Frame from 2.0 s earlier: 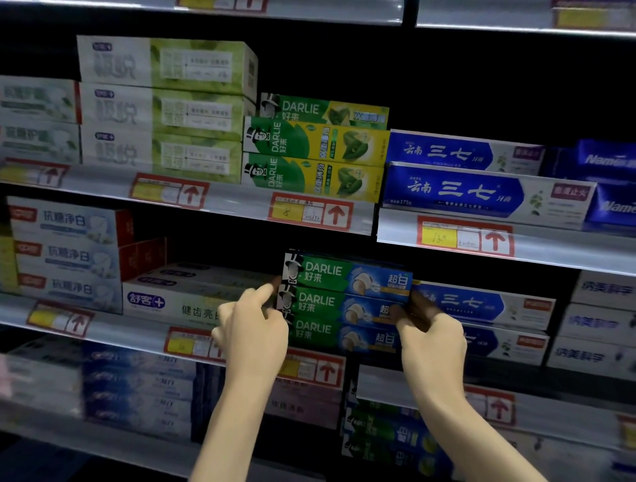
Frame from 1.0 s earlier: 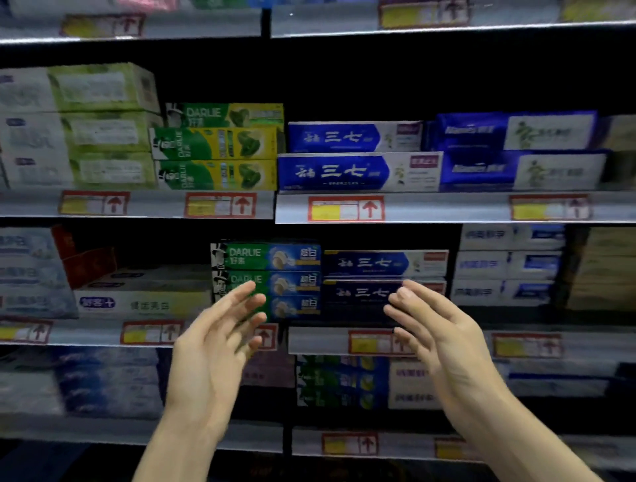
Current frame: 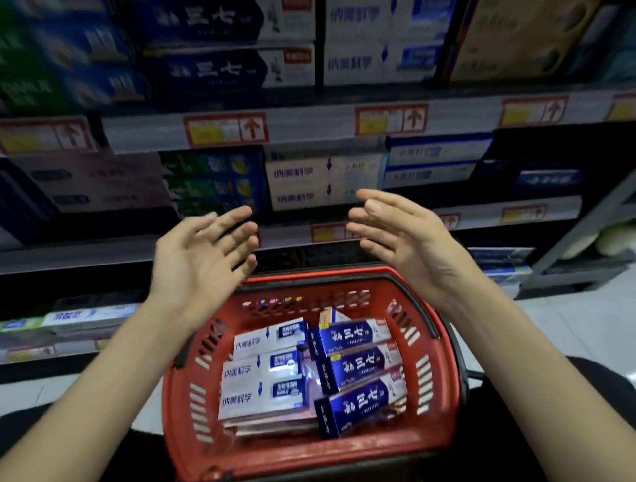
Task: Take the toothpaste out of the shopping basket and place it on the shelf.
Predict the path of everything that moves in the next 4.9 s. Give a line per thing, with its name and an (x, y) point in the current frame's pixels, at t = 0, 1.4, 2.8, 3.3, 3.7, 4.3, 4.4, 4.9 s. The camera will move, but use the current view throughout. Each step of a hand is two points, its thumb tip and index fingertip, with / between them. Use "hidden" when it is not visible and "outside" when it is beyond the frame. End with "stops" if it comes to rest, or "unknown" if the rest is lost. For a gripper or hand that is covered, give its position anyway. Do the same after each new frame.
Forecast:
blue Sanqi toothpaste box with red label: (349, 336) (345, 324) (274, 168) (237, 89) (221, 34) (224, 60) (227, 63) (228, 63)
left hand: (219, 219)/(253, 214) (323, 320)/(310, 327) (172, 176)/(178, 171) (136, 113)/(117, 89) (137, 71)/(116, 47) (145, 84)/(130, 76) (147, 87)/(141, 80) (158, 86)/(142, 77)
right hand: (374, 208)/(360, 194) (390, 229)/(388, 221) (353, 183)/(375, 145) (328, 114)/(352, 86) (312, 56)/(332, 25) (297, 77)/(304, 76) (299, 80)/(312, 75) (299, 78)/(315, 74)

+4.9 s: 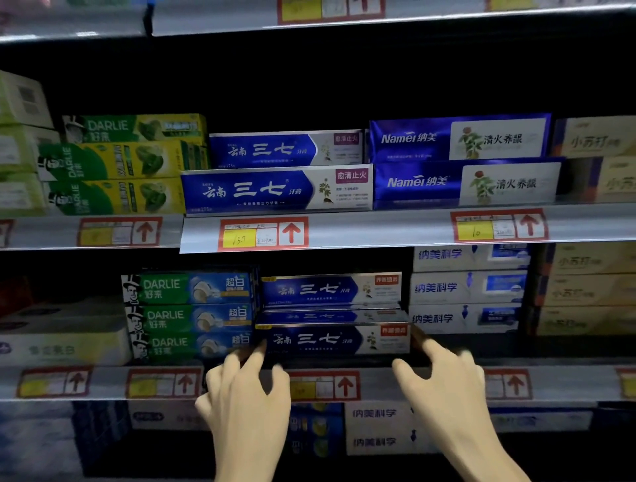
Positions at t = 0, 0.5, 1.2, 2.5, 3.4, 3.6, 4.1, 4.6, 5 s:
blue Sanqi toothpaste box with red label: hidden hidden hidden outside outside outside outside (350, 400) (342, 307)
left hand: (273, 354)/(259, 338) (277, 356)/(266, 336) (256, 381)/(299, 355) outside outside outside outside (244, 393)/(248, 374) (254, 308)/(250, 296)
right hand: (398, 354)/(407, 340) (395, 359)/(408, 345) (418, 409)/(415, 352) outside outside outside outside (437, 405)/(455, 372) (404, 329)/(419, 300)

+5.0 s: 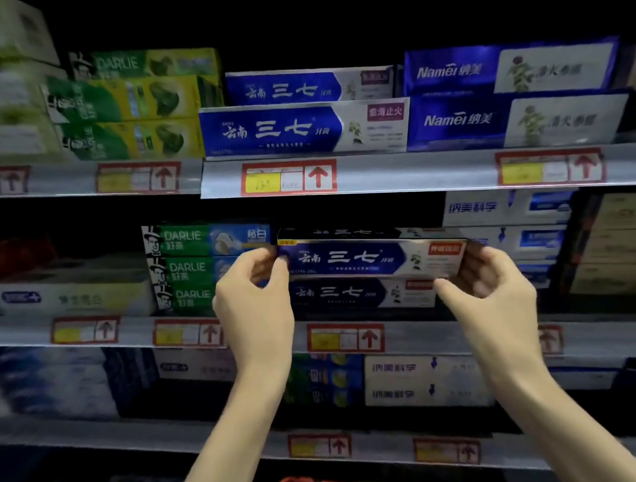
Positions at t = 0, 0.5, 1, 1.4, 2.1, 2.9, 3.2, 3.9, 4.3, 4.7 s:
blue Sanqi toothpaste box with red label: (371, 255) (363, 255) (356, 254) stops
left hand: (278, 257)/(273, 246) (268, 282)/(278, 263) (261, 280)/(268, 258) (267, 293)/(278, 282) (265, 284)/(281, 276) (296, 354)/(322, 322) (348, 480)/(372, 468) outside outside outside
right hand: (435, 280)/(454, 249) (417, 298)/(438, 247) (422, 295)/(427, 253) (433, 273)/(431, 242) (442, 275)/(436, 250) (482, 358)/(483, 304) outside/(487, 444) outside outside outside

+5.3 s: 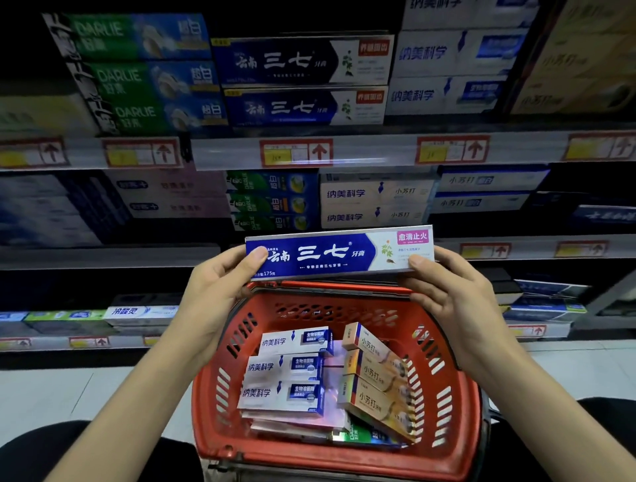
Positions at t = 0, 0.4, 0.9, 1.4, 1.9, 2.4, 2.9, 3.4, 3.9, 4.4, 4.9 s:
blue Sanqi toothpaste box with pink label: (340, 253) (334, 191) (322, 25) outside outside (303, 0) (302, 7) stops
red shopping basket: (340, 383) (340, 383) (340, 383) (340, 383) (340, 383) (340, 383) (340, 383) (340, 383) (340, 383) (340, 383) (362, 389)
left hand: (263, 254)/(273, 251) (244, 220)/(235, 191) (213, 74)/(187, 36) outside (189, 47)/(195, 22) (190, 67)/(194, 26) (197, 38)/(200, 19) (179, 12)/(247, 16) (186, 156)/(260, 166) (282, 372)/(269, 388) (283, 421)/(267, 405)
right hand: (415, 262)/(416, 246) (419, 219)/(421, 207) (418, 78)/(429, 55) outside (378, 52)/(382, 3) (367, 60)/(377, 1) (379, 49)/outside (399, 86)/(412, 14) outside (407, 414)/(399, 395) (453, 444)/(459, 426)

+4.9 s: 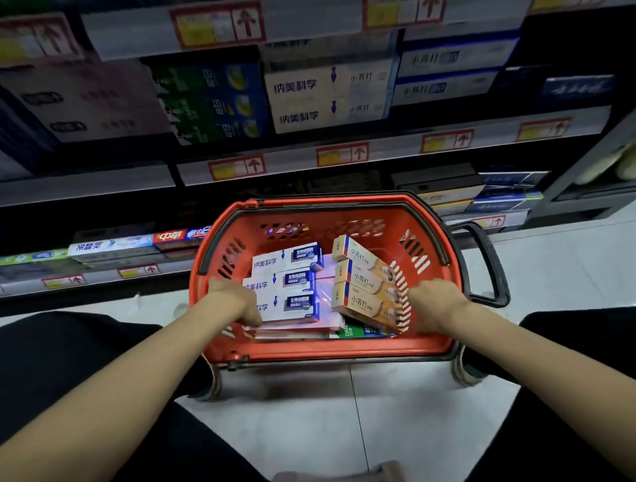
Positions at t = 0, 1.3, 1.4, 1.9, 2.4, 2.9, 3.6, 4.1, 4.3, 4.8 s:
white Namei toothpaste box: (286, 259) (286, 259) (344, 258) (346, 256) (408, 208) (464, 106) outside outside outside outside
red shopping basket: (326, 281) (409, 273) (407, 267) (405, 281) (395, 267) stops
left hand: (260, 319)/(245, 309) (361, 211)/(369, 222) (358, 199)/(367, 210) (362, 190)/(367, 198) (356, 172)/(363, 178) (368, 127)/(373, 125) (365, 28)/(368, 12) outside outside outside
right hand: (409, 316)/(415, 302) (375, 265)/(379, 257) (369, 267)/(375, 253) (356, 266)/(371, 253) (432, 207)/(444, 188) (523, 121)/(511, 111) (519, 25)/outside outside outside outside

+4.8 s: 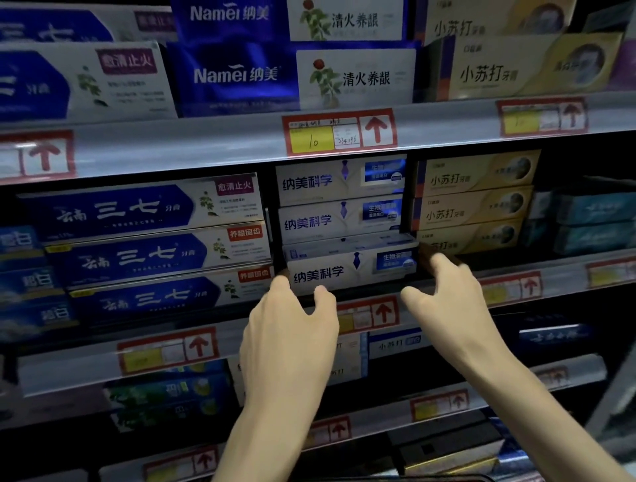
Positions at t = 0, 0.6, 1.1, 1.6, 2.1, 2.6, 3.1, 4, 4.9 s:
left hand: (323, 277)/(291, 274) (307, 290)/(292, 276) (307, 291)/(280, 266) (307, 297)/(317, 266) (340, 478)/(355, 467) outside outside outside outside/(331, 463)
right hand: (407, 291)/(412, 275) (407, 297)/(413, 282) (397, 303)/(413, 272) (428, 304)/(434, 253) outside outside outside outside/(435, 480) (482, 462)/(469, 434)

